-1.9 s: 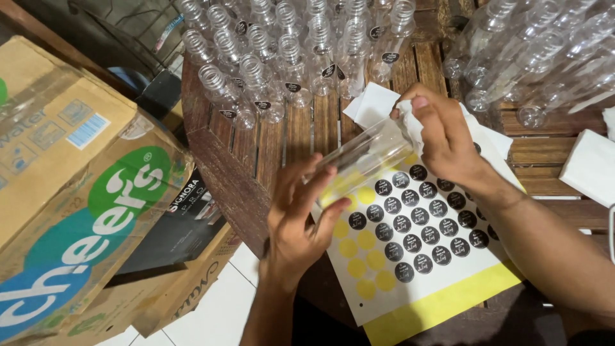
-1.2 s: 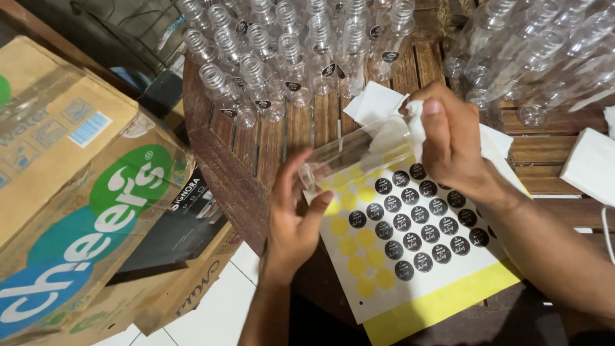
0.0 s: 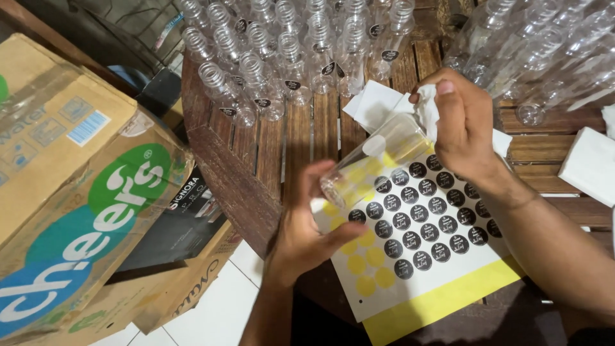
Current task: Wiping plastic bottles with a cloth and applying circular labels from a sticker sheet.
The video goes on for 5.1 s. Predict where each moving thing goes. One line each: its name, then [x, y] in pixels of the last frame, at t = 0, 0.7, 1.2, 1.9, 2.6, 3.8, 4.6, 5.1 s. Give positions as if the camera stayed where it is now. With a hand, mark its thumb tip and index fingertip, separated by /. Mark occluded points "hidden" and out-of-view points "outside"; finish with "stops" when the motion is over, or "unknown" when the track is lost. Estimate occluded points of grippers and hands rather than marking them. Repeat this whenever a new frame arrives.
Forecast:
clear plastic bottle with round black label: [373, 161] [370, 158] [365, 151] [385, 166] [330, 140] [353, 171] [333, 173] [326, 167]
crumpled white wiping cloth: [428, 111] [431, 112] [458, 100] [410, 125] [335, 203] [351, 168] [355, 157] [345, 160]
left hand: [354, 222]/[335, 173] [338, 199]/[338, 203] [323, 192]/[334, 173] [384, 215]/[367, 168] [334, 186]/[338, 157] [337, 202]/[353, 174] [333, 195]/[315, 162] [316, 188]/[327, 191]
right hand: [451, 83]/[413, 102] [454, 88]/[419, 103] [467, 75]/[440, 82] [432, 108]/[392, 85] [346, 219]/[316, 190] [371, 144]/[363, 125] [366, 143]/[359, 139] [350, 153]/[339, 150]

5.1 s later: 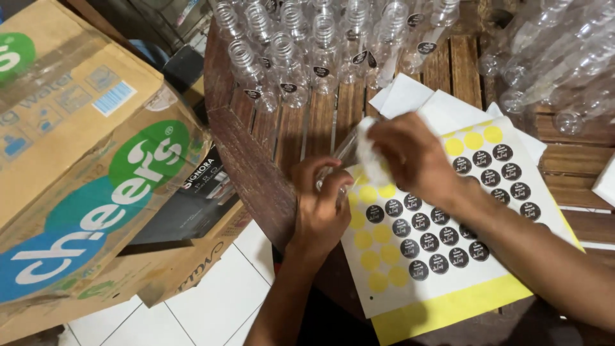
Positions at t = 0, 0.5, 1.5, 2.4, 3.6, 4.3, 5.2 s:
clear plastic bottle with round black label: [351, 159] [356, 169] [357, 162] [354, 165] [363, 154] stops
crumpled white wiping cloth: [371, 154] [353, 186] [376, 157] [359, 196] [375, 162] [364, 174] [376, 149]
left hand: [338, 180]/[349, 184] [335, 173]/[349, 180] [339, 190]/[359, 201] [362, 186]/[339, 172] [376, 188]/[352, 157] [359, 186]/[346, 161] [357, 181]/[345, 155]
right hand: [377, 147]/[367, 142] [363, 166]/[349, 159] [368, 157]/[363, 147] [362, 168]/[348, 170] [372, 150]/[356, 150] [370, 162]/[353, 157] [374, 138]/[369, 137]

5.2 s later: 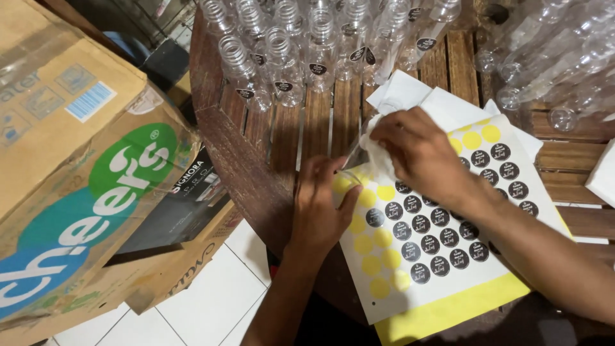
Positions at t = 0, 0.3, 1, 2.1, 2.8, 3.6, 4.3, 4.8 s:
clear plastic bottle with round black label: [363, 159] [361, 159] [360, 159] [359, 157] [358, 155] [357, 146] [356, 153] [358, 153]
crumpled white wiping cloth: [377, 152] [368, 180] [353, 192] [363, 160] [382, 143] [373, 154] [367, 181] [345, 190]
right hand: [374, 141]/[369, 140] [372, 162]/[359, 158] [367, 173]/[350, 170] [374, 151]/[360, 149] [384, 137]/[370, 134] [377, 140]/[368, 137] [382, 161]/[352, 154] [362, 177]/[342, 181]

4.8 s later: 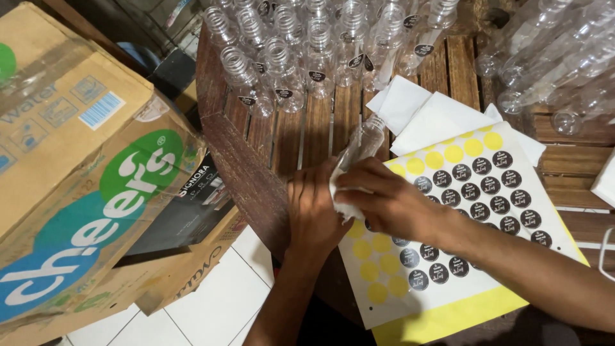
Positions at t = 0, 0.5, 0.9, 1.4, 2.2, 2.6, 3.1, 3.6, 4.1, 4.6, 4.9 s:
clear plastic bottle with round black label: [357, 160] [355, 162] [354, 164] [354, 163] [359, 159] [358, 160] [359, 159] [358, 160] [358, 162] [363, 149] [375, 154]
crumpled white wiping cloth: [343, 195] [359, 184] [351, 183] [357, 174] [342, 189] [349, 174] [344, 179] [341, 183] [340, 185] [412, 126] [408, 123]
left hand: [351, 193]/[335, 162] [349, 197]/[334, 165] [353, 194]/[334, 164] [353, 196]/[336, 167] [349, 199]/[336, 163] [354, 195]/[335, 164] [353, 197]/[335, 166] [351, 200]/[336, 167] [350, 197]/[333, 167] [360, 195]/[337, 160] [373, 186]/[356, 145]
right hand: [360, 183]/[340, 187] [363, 172]/[349, 168] [355, 185]/[342, 176] [358, 168]/[346, 164] [350, 187]/[333, 186] [359, 173]/[343, 170] [350, 182]/[340, 178] [351, 188]/[340, 185] [351, 187]/[335, 181] [419, 118]/[410, 89] [427, 104]/[424, 89]

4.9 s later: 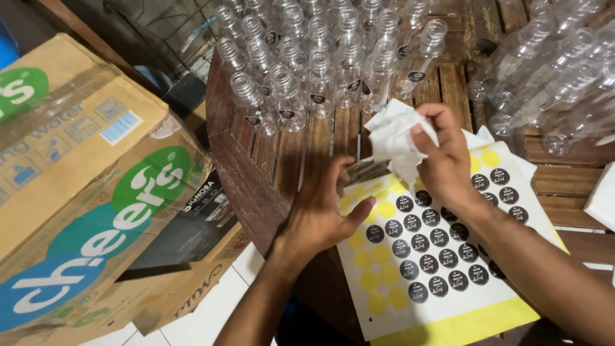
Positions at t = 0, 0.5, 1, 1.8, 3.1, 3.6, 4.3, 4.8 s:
clear plastic bottle with round black label: [370, 171] [393, 167] [395, 166] [395, 173] [399, 167] [390, 142] [390, 154] [378, 150]
crumpled white wiping cloth: [401, 142] [442, 122] [429, 141] [427, 160] [417, 150] [380, 110] [368, 141] [375, 135]
left hand: [368, 201]/[351, 162] [400, 189]/[377, 152] [394, 193]/[373, 163] [395, 205]/[377, 173] [404, 178]/[402, 167] [376, 140]/[384, 153] [375, 146]/[378, 160] [363, 132]/[379, 145]
right hand: [418, 125]/[415, 111] [473, 100]/[451, 86] [467, 110]/[442, 111] [441, 128]/[412, 126] [441, 131]/[423, 100] [378, 169]/[368, 147] [371, 179]/[372, 187] [373, 168]/[372, 160]

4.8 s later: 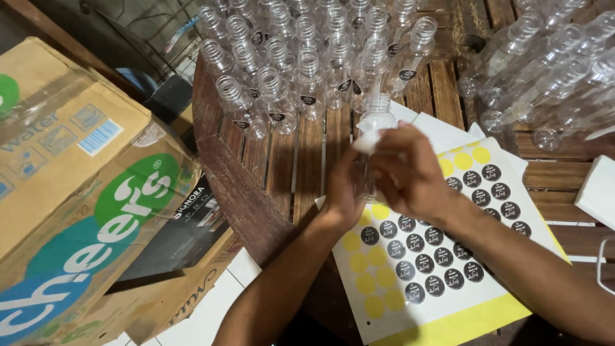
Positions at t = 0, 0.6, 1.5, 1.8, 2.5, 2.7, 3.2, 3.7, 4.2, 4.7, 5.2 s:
clear plastic bottle with round black label: [373, 151] [375, 148] [375, 149] [360, 145] [371, 149] [373, 152] [371, 150] [367, 146] [368, 148] [372, 156] [376, 150]
crumpled white wiping cloth: [370, 136] [362, 172] [364, 193] [356, 179] [351, 195] [370, 156] [353, 183] [343, 201] [336, 198] [366, 153] [347, 188]
left hand: [358, 132]/[374, 145] [360, 145]/[373, 152] [366, 148]/[370, 162] [349, 135]/[368, 148] [358, 148]/[366, 163] [355, 150]/[368, 157] [360, 148]/[369, 163] [351, 138]/[368, 157] [352, 134]/[374, 137] [351, 138]/[383, 153] [357, 142]/[384, 140]
right hand: [369, 170]/[367, 162] [368, 199]/[346, 188] [372, 200]/[364, 192] [375, 191]/[346, 178] [364, 204]/[353, 201] [381, 167]/[371, 164] [367, 195]/[362, 192] [357, 212]/[356, 213] [357, 211]/[354, 211] [380, 175]/[377, 169] [365, 209]/[351, 206]

